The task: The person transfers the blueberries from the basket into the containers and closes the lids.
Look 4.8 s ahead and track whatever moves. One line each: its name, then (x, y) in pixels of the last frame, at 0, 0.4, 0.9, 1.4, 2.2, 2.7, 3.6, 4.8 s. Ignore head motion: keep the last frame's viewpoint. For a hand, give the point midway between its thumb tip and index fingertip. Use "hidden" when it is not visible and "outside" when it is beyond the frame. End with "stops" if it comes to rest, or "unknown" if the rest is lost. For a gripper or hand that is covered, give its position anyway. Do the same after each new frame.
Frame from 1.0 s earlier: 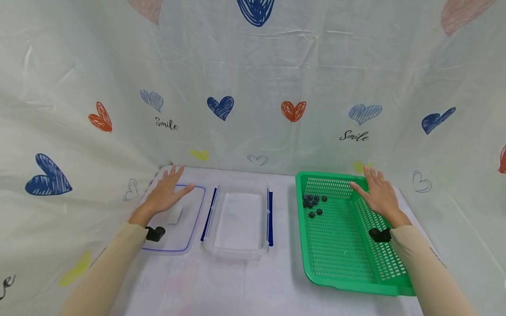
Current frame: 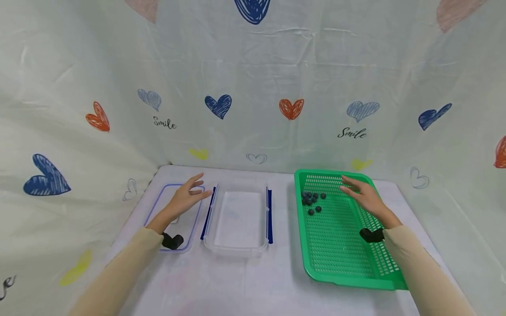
blueberry: (318, 209) (318, 209) (318, 209) (318, 209) (318, 210) (318, 209) (318, 207) (315, 191)
left hand: (203, 183) (209, 189) (210, 194) stops
right hand: (342, 183) (332, 193) (325, 198) (319, 204) (316, 208) (316, 210) (316, 207) (314, 189)

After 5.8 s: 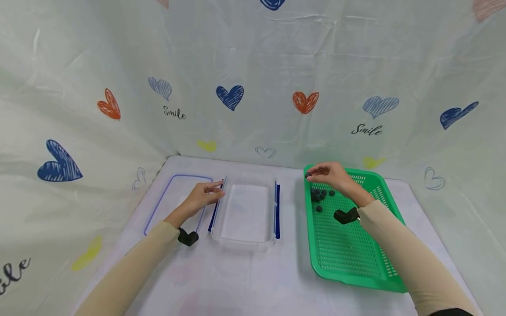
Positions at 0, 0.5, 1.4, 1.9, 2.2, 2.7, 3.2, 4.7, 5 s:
blueberry: (308, 175) (292, 174) (269, 182) (255, 205) stops
right hand: (307, 177) (291, 176) (267, 184) (262, 187) (266, 184) (275, 178) (287, 174) (322, 192) (321, 197)

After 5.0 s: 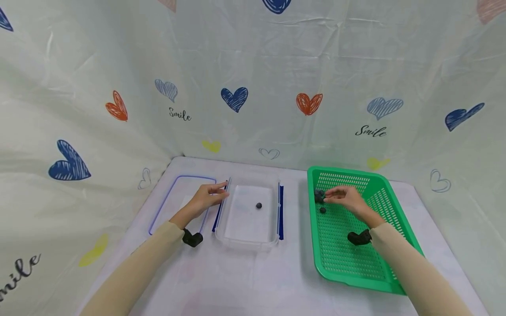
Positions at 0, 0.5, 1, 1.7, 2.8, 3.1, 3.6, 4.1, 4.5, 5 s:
blueberry: (323, 211) (323, 211) (322, 210) (324, 207) (325, 184) (321, 181) (309, 177) (295, 172) (282, 174) (273, 178)
right hand: (325, 199) (321, 207) (320, 212) (322, 209) (324, 186) (320, 183) (309, 178) (293, 174) (280, 176) (270, 181)

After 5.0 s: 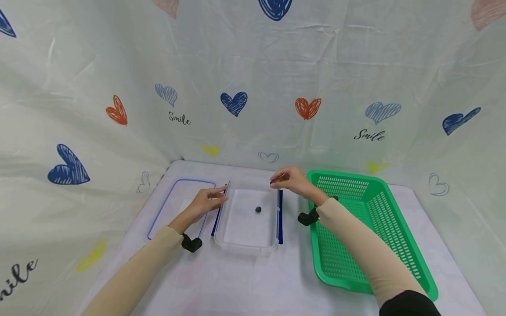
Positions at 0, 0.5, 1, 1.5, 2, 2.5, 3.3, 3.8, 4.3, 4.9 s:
blueberry: (272, 182) (270, 214) stops
right hand: (269, 185) (269, 184) (282, 177) (296, 175) (311, 177) (323, 181) (329, 189) (329, 193) (330, 195) (334, 195)

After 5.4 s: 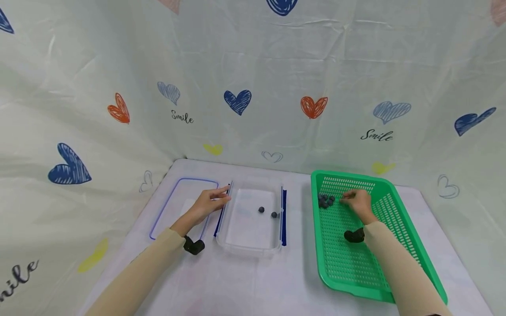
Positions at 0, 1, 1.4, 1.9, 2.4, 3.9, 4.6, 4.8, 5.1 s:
blueberry: (342, 201) (342, 200) (343, 195) (342, 188) (338, 182) (303, 181) (281, 192) (278, 195) (272, 201)
right hand: (342, 200) (342, 199) (344, 194) (342, 188) (338, 181) (303, 179) (280, 191) (276, 194) (271, 199)

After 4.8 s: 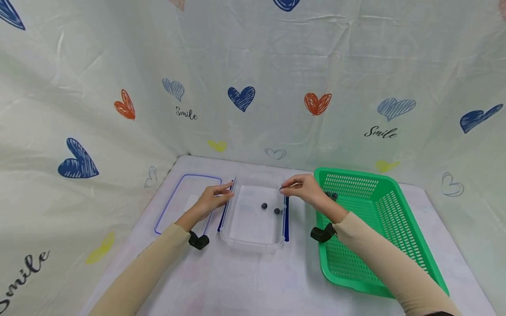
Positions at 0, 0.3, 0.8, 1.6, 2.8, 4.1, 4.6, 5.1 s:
blueberry: (281, 189) (276, 194) (273, 251) stops
right hand: (279, 190) (274, 195) (275, 195) (304, 178) (330, 181) (335, 196) (333, 199) (333, 201)

